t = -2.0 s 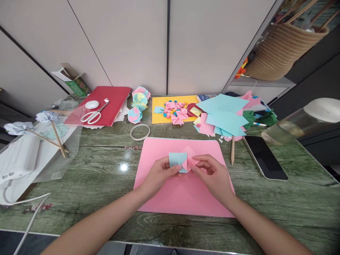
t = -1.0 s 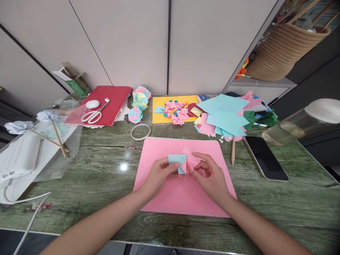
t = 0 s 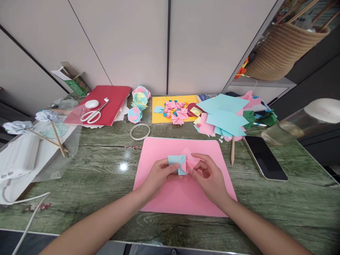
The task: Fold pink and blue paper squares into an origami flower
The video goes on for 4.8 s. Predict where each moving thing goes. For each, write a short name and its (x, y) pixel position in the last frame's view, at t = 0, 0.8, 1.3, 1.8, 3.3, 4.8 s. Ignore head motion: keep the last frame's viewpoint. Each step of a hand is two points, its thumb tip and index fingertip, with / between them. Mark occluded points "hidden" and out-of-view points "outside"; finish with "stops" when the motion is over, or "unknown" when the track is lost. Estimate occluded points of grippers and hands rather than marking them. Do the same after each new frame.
left hand: (180, 165)/(185, 164) (182, 168)/(184, 167) (182, 169)/(184, 167) (183, 170)/(183, 167) (184, 171)/(186, 170) (181, 168)/(184, 162)
right hand: (192, 170)/(192, 155) (190, 169)/(191, 151) (189, 170)/(193, 149) (191, 169)/(196, 147) (192, 170)/(198, 148) (192, 166)/(188, 160)

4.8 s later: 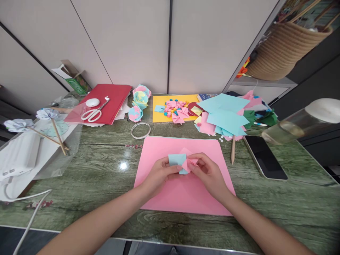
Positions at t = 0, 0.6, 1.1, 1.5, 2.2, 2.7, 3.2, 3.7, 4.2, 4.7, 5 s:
left hand: (182, 167)/(184, 160) (183, 168)/(186, 166) (182, 169)/(184, 168) (181, 169)/(183, 168) stops
right hand: (192, 164)/(189, 159) (192, 169)/(185, 169) (193, 169)/(186, 170) (193, 169)/(187, 170) (194, 169)/(187, 169) (194, 169)/(187, 169) (195, 169)/(188, 169) stops

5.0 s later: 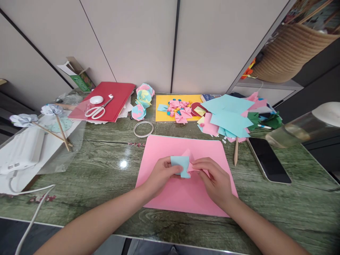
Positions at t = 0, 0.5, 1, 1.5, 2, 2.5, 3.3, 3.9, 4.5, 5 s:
left hand: (184, 168)/(185, 166) (183, 168)/(184, 166) (184, 169)/(185, 166) (184, 170)/(185, 167) (184, 170)/(185, 167) (185, 170)/(185, 167) (184, 168)/(185, 167) (184, 169)/(179, 173) stops
right hand: (200, 169)/(194, 169) (200, 170)/(194, 169) (200, 170)/(194, 170) (201, 171)/(195, 171) (201, 172)/(196, 171) (202, 172)/(197, 172) (202, 170)/(196, 170) (193, 176)/(199, 170) (197, 171)/(198, 174) (195, 170)/(198, 164)

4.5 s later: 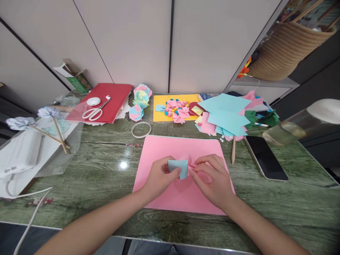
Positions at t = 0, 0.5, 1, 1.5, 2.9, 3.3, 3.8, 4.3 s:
left hand: (180, 170)/(178, 173) (181, 169)/(178, 170) (179, 167)/(178, 168) (179, 167)/(180, 168) (179, 166)/(180, 164) (179, 166)/(180, 164) (178, 167)/(179, 165) (178, 167)/(178, 168)
right hand: (194, 171)/(194, 173) (192, 169)/(194, 163) (191, 170)/(195, 169) (189, 171)/(192, 171) (188, 169)/(192, 171) (188, 168)/(190, 170) stops

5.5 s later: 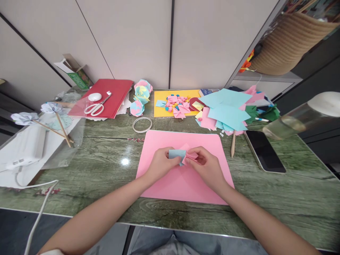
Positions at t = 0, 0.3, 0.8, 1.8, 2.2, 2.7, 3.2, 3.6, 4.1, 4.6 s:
left hand: (180, 159)/(177, 161) (179, 157)/(178, 159) (179, 156)/(177, 156) (178, 154)/(178, 153) (179, 154)/(178, 154) (179, 155)/(177, 154) (179, 156)/(177, 156) (177, 158)/(176, 158) (179, 157)/(180, 155) (179, 155)/(178, 155)
right hand: (189, 160)/(189, 155) (191, 157)/(190, 155) (193, 154)/(191, 150) (188, 160)/(186, 153) (186, 164)/(186, 153) stops

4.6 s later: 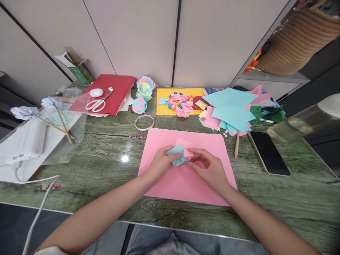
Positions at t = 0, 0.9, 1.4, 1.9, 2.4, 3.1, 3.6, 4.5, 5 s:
pink and blue folded origami piece: (180, 153) (181, 154) (182, 155) (184, 157) (184, 155) (185, 157) (187, 158) stops
left hand: (182, 155)/(182, 154) (184, 156)/(182, 157) (183, 153)/(181, 158) (184, 155)/(179, 163) (185, 154)/(181, 162) (186, 156)/(182, 164) (187, 157)/(182, 166) (188, 159)/(185, 168) (186, 158)/(180, 168)
right hand: (190, 163)/(189, 150) (191, 163)/(189, 151) (191, 164)/(189, 152) (194, 165)/(191, 151) (194, 166)/(190, 156) (196, 158)/(193, 150) (194, 158)/(192, 143) (191, 162)/(191, 161) (192, 161)/(194, 165)

